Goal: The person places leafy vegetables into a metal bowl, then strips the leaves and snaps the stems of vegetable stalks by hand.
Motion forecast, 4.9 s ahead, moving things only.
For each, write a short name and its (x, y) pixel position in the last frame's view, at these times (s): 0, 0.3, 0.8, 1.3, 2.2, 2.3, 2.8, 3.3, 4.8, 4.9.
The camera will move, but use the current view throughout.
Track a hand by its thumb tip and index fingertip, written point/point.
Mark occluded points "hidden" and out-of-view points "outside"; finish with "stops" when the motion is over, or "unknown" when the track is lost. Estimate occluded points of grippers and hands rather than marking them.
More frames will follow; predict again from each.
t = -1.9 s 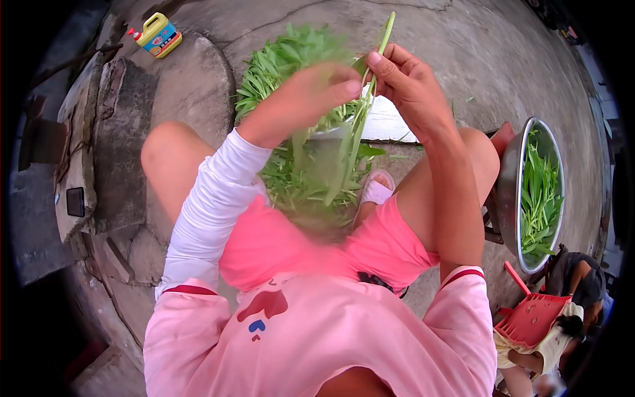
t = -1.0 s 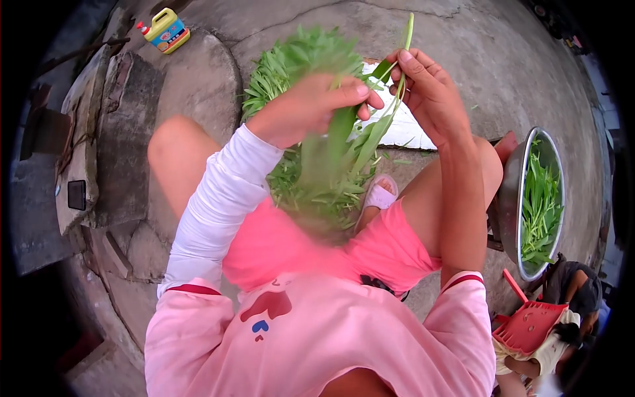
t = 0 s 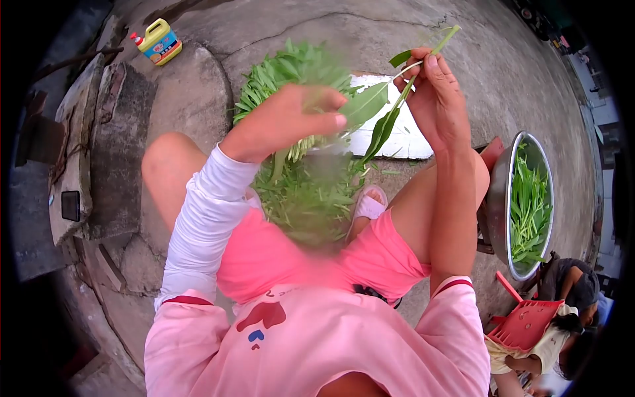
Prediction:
leafy green stalk: (407, 89) (415, 93) (390, 90) (356, 90) (370, 98) (375, 96) (386, 81) (380, 83) (376, 78) (375, 79)
bunch of trimmed green stems: (281, 151) (285, 120) (312, 106) (314, 111) (296, 161) (295, 159) (296, 93) (301, 145) (322, 112) (322, 112)
left hand: (344, 122)/(346, 113) (324, 103)/(328, 90) (344, 101)/(347, 88) (348, 106)/(341, 105) (354, 98)/(354, 112) (354, 101)/(357, 108) (321, 78)/(318, 57) (345, 97)/(350, 94) (353, 111)/(340, 103) (357, 113)/(346, 105)
right hand: (434, 58)/(414, 51) (434, 58)/(415, 53) (396, 70)/(385, 59) (364, 87)/(355, 81) (374, 79)/(356, 79) (384, 77)/(364, 76) (394, 71)/(381, 61) (389, 71)/(379, 62) (377, 81)/(366, 74) (372, 81)/(364, 77)

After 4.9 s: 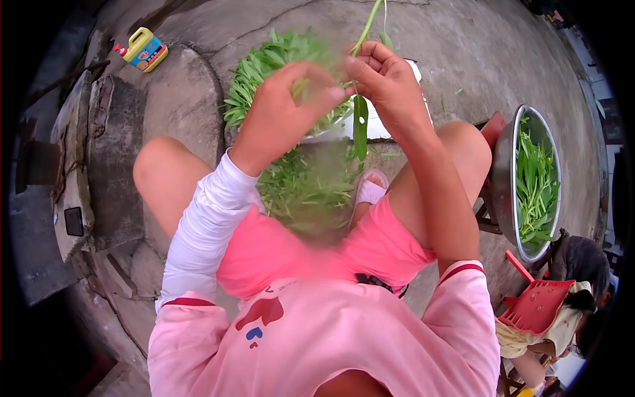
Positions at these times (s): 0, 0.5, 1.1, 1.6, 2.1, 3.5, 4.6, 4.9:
leafy green stalk: (353, 58) (344, 64) (368, 51) (394, 42) (381, 46) (307, 104) hidden hidden
bunch of trimmed green stems: (300, 99) (299, 103) (288, 143) (314, 121) (310, 131) (290, 125) (253, 83) (236, 80)
left hand: (336, 95)/(325, 88) (318, 87)/(315, 81) (342, 99)/(336, 102) (350, 103)/(348, 99) (346, 151)/(344, 142) (295, 52)/(310, 71) (260, 64)/(250, 65) (268, 55)/(262, 63)
right hand: (350, 60)/(343, 57) (336, 69)/(337, 68) (367, 45)/(362, 47) (398, 35)/(392, 37) (393, 37)/(370, 38) (342, 59)/(331, 59) (383, 56)/(370, 54) (372, 48)/(368, 38)

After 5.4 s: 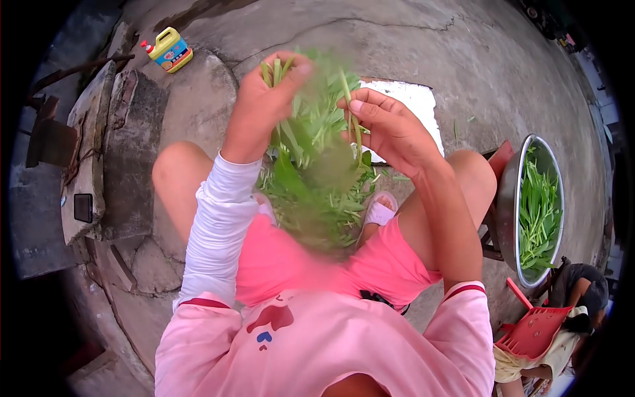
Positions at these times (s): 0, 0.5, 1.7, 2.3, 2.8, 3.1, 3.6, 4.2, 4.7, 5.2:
leafy green stalk: (353, 119) (372, 124) (390, 128) (396, 123) (383, 110) (363, 101) (370, 107) (374, 113) (380, 113) (386, 108)
bunch of trimmed green stems: (280, 109) (302, 113) (315, 168) (310, 172) (312, 109) (321, 152) (320, 158) (307, 163) (307, 171) (308, 169)
left hand: (303, 56)/(311, 68) (330, 84)/(340, 68) (364, 116)/(372, 124) (371, 130)/(366, 130) (350, 101)/(342, 91) (363, 114)/(365, 110) (362, 106)/(364, 109) (355, 110)/(358, 118) (354, 104)/(365, 121) (361, 114)/(368, 123)
right hand: (354, 100)/(343, 100) (361, 101)/(350, 106) (383, 83)/(379, 84) (408, 75)/(388, 73) (402, 78)/(391, 66) (392, 82)/(378, 75) (373, 86)/(367, 95) (371, 89)/(364, 99) (377, 86)/(364, 93) (388, 82)/(373, 89)

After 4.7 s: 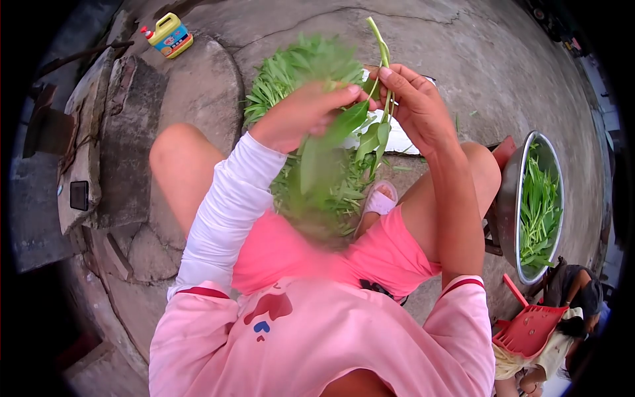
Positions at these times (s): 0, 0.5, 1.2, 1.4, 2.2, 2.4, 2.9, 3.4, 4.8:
leafy green stalk: (387, 97) (393, 93) (426, 84) (412, 84) (408, 81) (408, 82) (397, 92) (399, 90) (386, 78)
bunch of trimmed green stems: (310, 154) (311, 152) (290, 106) (320, 113) (295, 121) (295, 123) (286, 120) (294, 135) (312, 105)
left hand: (361, 87)/(371, 105) (367, 97)/(374, 108) (326, 80)/(326, 68) (363, 93)/(360, 81) (328, 66)/(331, 69) (338, 72)/(334, 65) (331, 56)/(343, 55) (352, 85)/(348, 84) (346, 76)/(339, 76)
right hand: (385, 70)/(371, 77) (396, 67)/(380, 73) (438, 60)/(422, 46) (419, 67)/(412, 47) (411, 66)/(405, 56) (410, 67)/(403, 55) (395, 75)/(387, 63) (398, 72)/(392, 61) (394, 69)/(383, 63)

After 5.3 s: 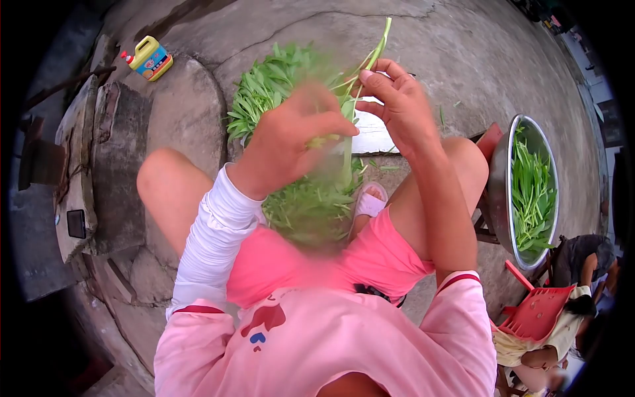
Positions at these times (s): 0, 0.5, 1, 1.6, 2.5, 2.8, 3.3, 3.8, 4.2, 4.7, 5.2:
leafy green stalk: (357, 84) (339, 94) (338, 99) (369, 76) (350, 88) (344, 91) (359, 82) (349, 85) (340, 92) (344, 95) (346, 94)
bunch of trimmed green stems: (313, 144) (272, 125) (271, 133) (297, 124) (301, 128) (306, 119) (279, 127) (278, 152) (282, 156) stops
left hand: (326, 133)/(348, 125) (290, 77)/(283, 80) (278, 69)/(278, 72) (324, 104)/(325, 75) (324, 114)/(328, 98) (319, 109)/(318, 99) (319, 104)/(316, 108) (327, 105)/(319, 107) (329, 110)/(319, 112) (323, 106)/(321, 105) (321, 124)/(319, 104)
right hand: (367, 73)/(361, 71) (343, 94)/(338, 92) (344, 94)/(338, 93) (377, 64)/(370, 66) (354, 77)/(353, 83) (345, 82)/(348, 87) (373, 65)/(370, 75) (359, 71)/(354, 73) (331, 103)/(332, 73) (337, 105)/(335, 73) (345, 99)/(339, 76)

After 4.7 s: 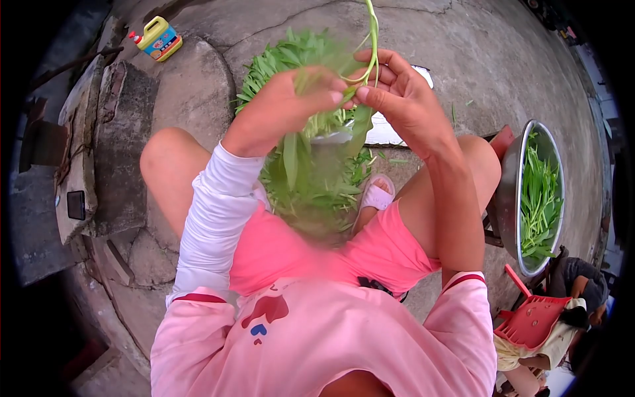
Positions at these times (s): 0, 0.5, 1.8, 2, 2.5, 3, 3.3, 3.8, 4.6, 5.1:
leafy green stalk: (365, 81) (367, 81) (361, 80) (358, 82) (354, 91) (352, 80) (347, 86) (350, 86) (354, 90) (357, 96)
bunch of trimmed green stems: (292, 141) (292, 143) (306, 93) (301, 87) (279, 100) (286, 88) (266, 94) (283, 101) (291, 102) (292, 100)
left hand: (343, 91)/(339, 91) (339, 110)/(338, 89) (344, 83)/(336, 74) (334, 71)/(329, 70) (293, 30)/(309, 35) (324, 65)/(325, 62) (289, 35)/(291, 39) (308, 42)/(308, 49) (319, 49)/(315, 54) (299, 46)/(306, 62)
right hand: (358, 91)/(356, 59) (366, 86)/(359, 62) (363, 88)/(351, 71) (378, 64)/(358, 64) (353, 91)/(344, 93) (362, 80)/(353, 87) (363, 71)/(354, 77) (351, 87)/(352, 83) (355, 91)/(350, 92) (372, 77)/(371, 87)

